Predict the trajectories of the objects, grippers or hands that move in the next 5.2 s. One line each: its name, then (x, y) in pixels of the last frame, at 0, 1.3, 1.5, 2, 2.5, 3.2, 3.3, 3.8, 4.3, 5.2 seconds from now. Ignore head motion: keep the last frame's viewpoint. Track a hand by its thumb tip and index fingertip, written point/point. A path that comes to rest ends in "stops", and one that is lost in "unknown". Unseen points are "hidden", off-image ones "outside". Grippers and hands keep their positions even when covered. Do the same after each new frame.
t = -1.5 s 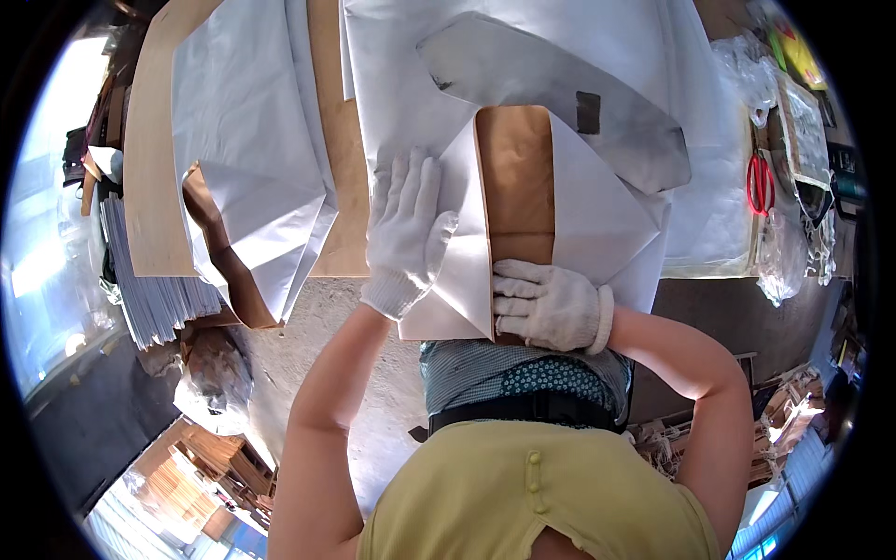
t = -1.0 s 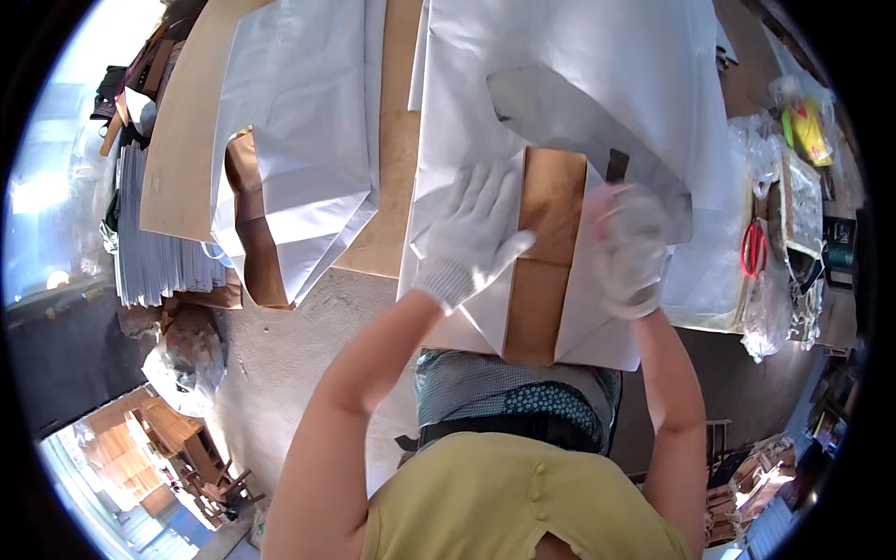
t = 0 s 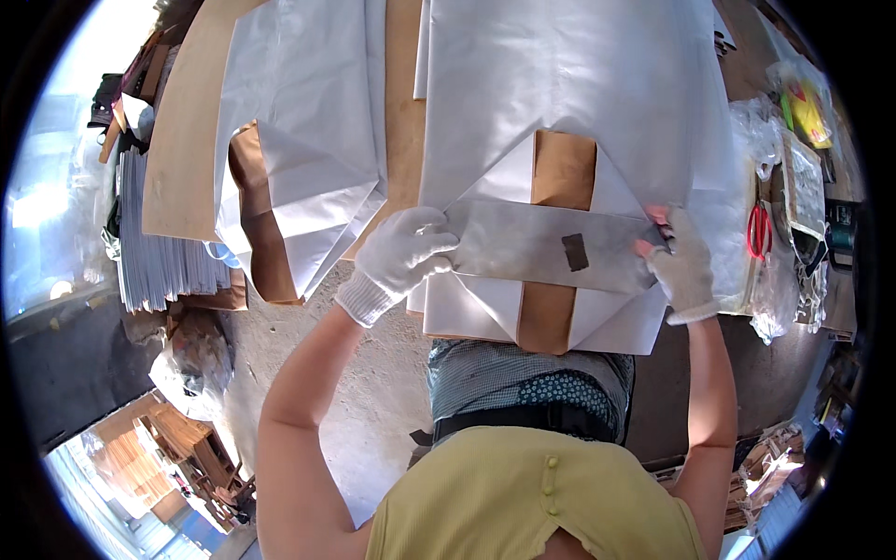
flat grey metal template plate: (553, 246) (543, 225) (555, 212) (619, 257) (646, 246) (609, 244) (569, 249) (553, 224) (611, 94) (611, 94)
white paper sack with brown lining: (560, 147) (555, 180) (557, 178) (545, 172) (556, 167) (594, 121) (589, 103) (551, 76) (281, 111) (306, 115)
left hand: (446, 267)/(447, 243) (506, 274)/(497, 264) (500, 235)/(485, 179) (507, 222)/(516, 209) (524, 246)/(526, 225) (424, 232)/(424, 203) (398, 256)/(398, 226) (421, 192)/(431, 210) (185, 204)/(197, 212) (439, 230)/(433, 223)
right hand: (643, 238)/(653, 214) (622, 290)/(632, 256) (617, 274)/(621, 227) (624, 274)/(621, 222) (559, 248)/(547, 211) (617, 243)/(622, 218) (635, 245)/(643, 228) (650, 220)/(660, 191) (698, 212)/(713, 180) (760, 251)/(738, 242)

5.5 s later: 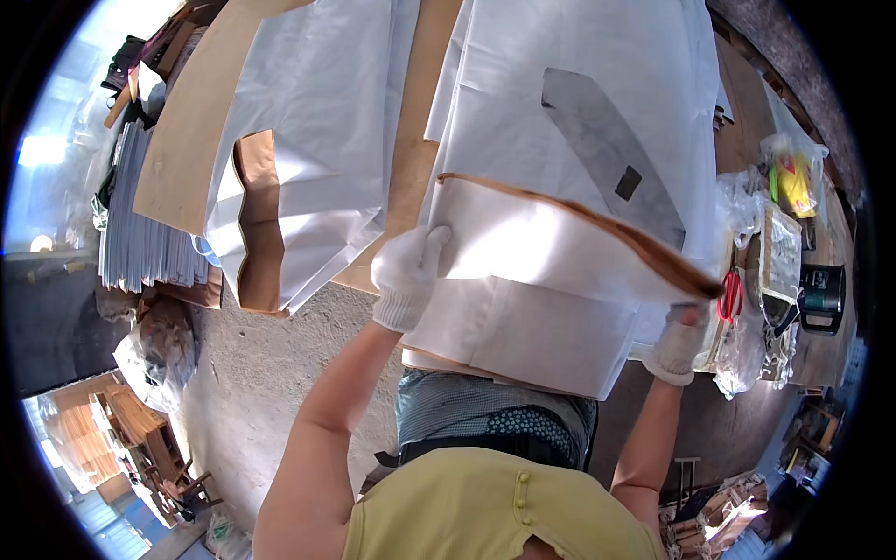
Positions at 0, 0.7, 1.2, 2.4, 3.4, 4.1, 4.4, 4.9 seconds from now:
white paper sack with brown lining: (560, 175) (552, 185) (549, 198) (545, 167) (528, 189) (522, 201) stops
left hand: (443, 234)/(438, 251) (437, 230)/(424, 250) (517, 257)/(513, 225) (548, 223)/(562, 164) (575, 303)/(576, 289) (579, 249)/(552, 249) (563, 247)/(539, 240) (551, 229)/(541, 228)
right hand: (677, 301)/(680, 286) (647, 276)/(648, 277) (646, 271)/(648, 275) (675, 251)/(698, 241) (639, 306)/(640, 300) (580, 330)/(602, 297) (568, 318)/(591, 281) (555, 316)/(572, 268)

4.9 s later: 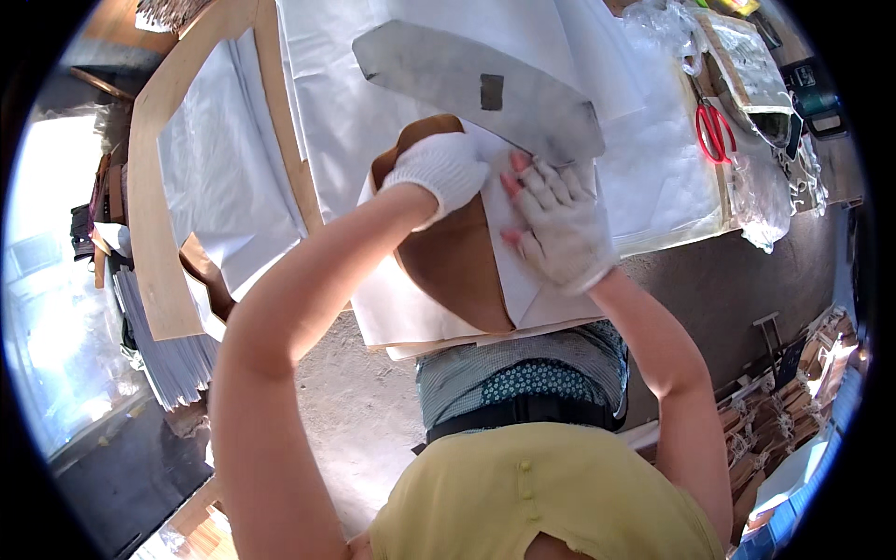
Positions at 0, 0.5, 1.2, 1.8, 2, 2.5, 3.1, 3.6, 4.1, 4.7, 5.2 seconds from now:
flat grey metal template plate: (479, 90) (479, 90) (479, 90) (479, 90) (479, 90) (479, 90) (479, 90) (495, 104) (507, 228) (465, 236) (463, 234)
white paper sack with brown lining: (455, 147) (451, 137) (471, 131) (458, 157) (460, 155) (455, 126) (461, 64) (450, 109) (469, 120) (466, 150) (469, 159)
left hand: (470, 165)/(465, 169) (336, 211)/(369, 193) (330, 181)/(374, 177) (405, 211)/(376, 172) (414, 212)/(383, 173) (428, 211)/(401, 163) (438, 239)/(398, 195) (438, 260)/(401, 217) (412, 271)/(388, 238) (393, 291)/(384, 273) (443, 287)/(434, 283)
right hand: (518, 249)/(511, 192) (488, 190)/(478, 133) (401, 241)/(399, 213) (494, 311)/(470, 292) (486, 330)/(454, 320) (514, 242)/(503, 192) (522, 227)/(514, 166) (589, 139)/(615, 113) (630, 191)/(629, 173) (585, 197)/(589, 173) (579, 227)/(569, 199)

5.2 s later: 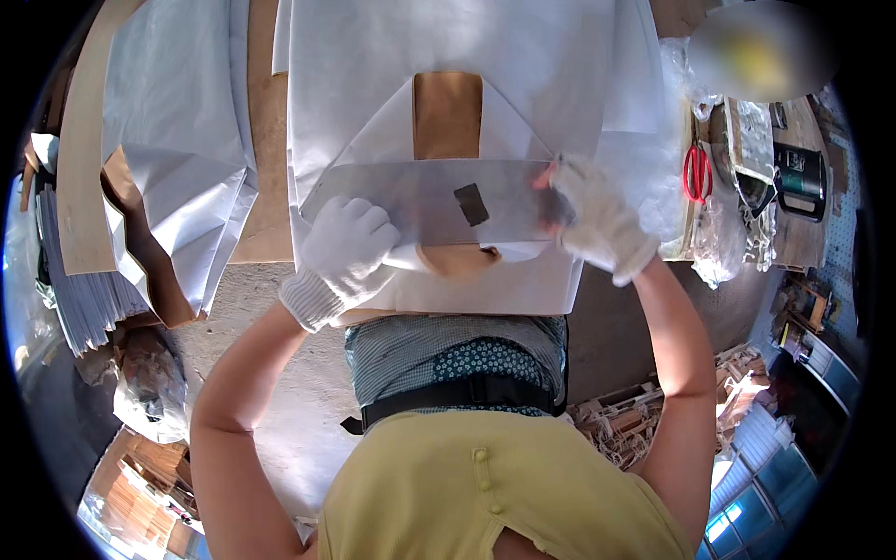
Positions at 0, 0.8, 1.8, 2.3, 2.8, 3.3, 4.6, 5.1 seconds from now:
flat grey metal template plate: (437, 202) (513, 177) (556, 201) (439, 197) (526, 60) (470, 56) stops
white paper sack with brown lining: (448, 119) (440, 119) (441, 118) (437, 69) (291, 55) (199, 119) (171, 91) (171, 91)
white paper sack with brown lining: hidden hidden hidden hidden (507, 224) (507, 224) (468, 72) (467, 87)
left hand: (393, 254)/(385, 249) (404, 179)/(397, 152) (424, 176)/(422, 145) (285, 234)/(302, 214) (112, 227)/(123, 225) (114, 233)/(113, 245) (337, 155)/(316, 156) (408, 166)/(370, 123)
right hand: (551, 218)/(549, 188) (534, 207)/(533, 131) (442, 183)/(440, 143) (560, 212)/(567, 166) (637, 107)/(640, 92) (573, 258)/(575, 211) (591, 133)/(591, 133) (592, 133)/(597, 133)

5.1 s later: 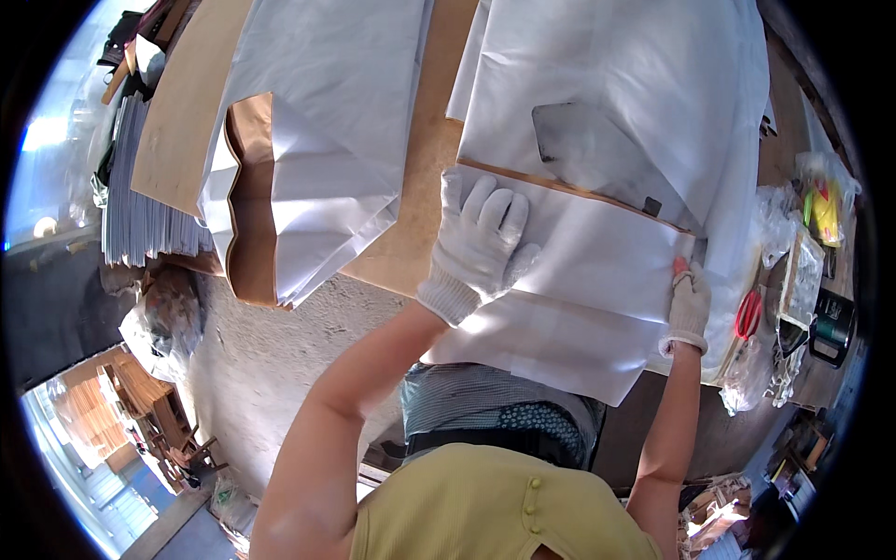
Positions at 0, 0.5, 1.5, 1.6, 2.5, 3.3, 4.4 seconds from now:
white paper sack with brown lining: (588, 182) (573, 192) (618, 223) (620, 226) (601, 215) (591, 233) (593, 191)
left hand: (539, 249)/(523, 200) (522, 235)/(510, 193) (572, 298)/(604, 282) (569, 332)/(595, 311) (597, 304)/(601, 281) (626, 241)/(607, 238) (477, 209)/(498, 187)
right hand: (680, 261)/(681, 260) (552, 234)/(572, 197) (662, 299)/(672, 297) (653, 305)/(662, 298) (635, 327)/(654, 299) (604, 325)/(640, 289) (583, 250)/(609, 197)

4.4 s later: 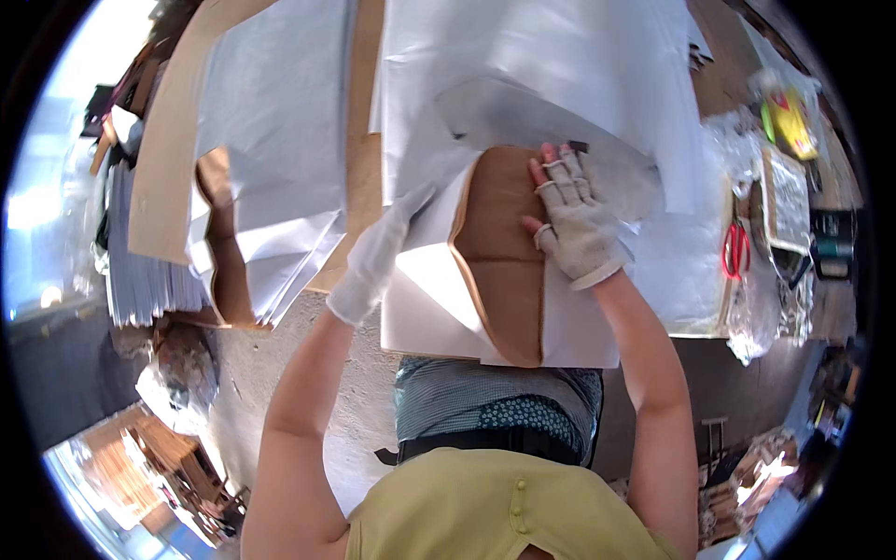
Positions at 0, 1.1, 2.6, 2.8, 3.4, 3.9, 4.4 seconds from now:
flat grey metal template plate: (553, 129) (553, 129) (510, 260) (507, 260) (500, 262) (499, 259) (501, 246)
white paper sack with brown lining: (511, 161) (505, 181) (496, 179) (496, 179) (496, 179) (519, 194) (512, 194)
left hand: (410, 206)/(432, 184) (461, 229)/(436, 180) (405, 282)/(403, 265) (406, 283)/(401, 267) (393, 280)/(384, 268) (452, 306)/(450, 292) (463, 286)/(454, 265)
right hand: (531, 225)/(540, 166) (509, 348)/(492, 329) (626, 259)/(638, 239) (628, 261)/(636, 250) (611, 259)/(626, 253) (599, 239)/(597, 223) (581, 299)/(587, 258)

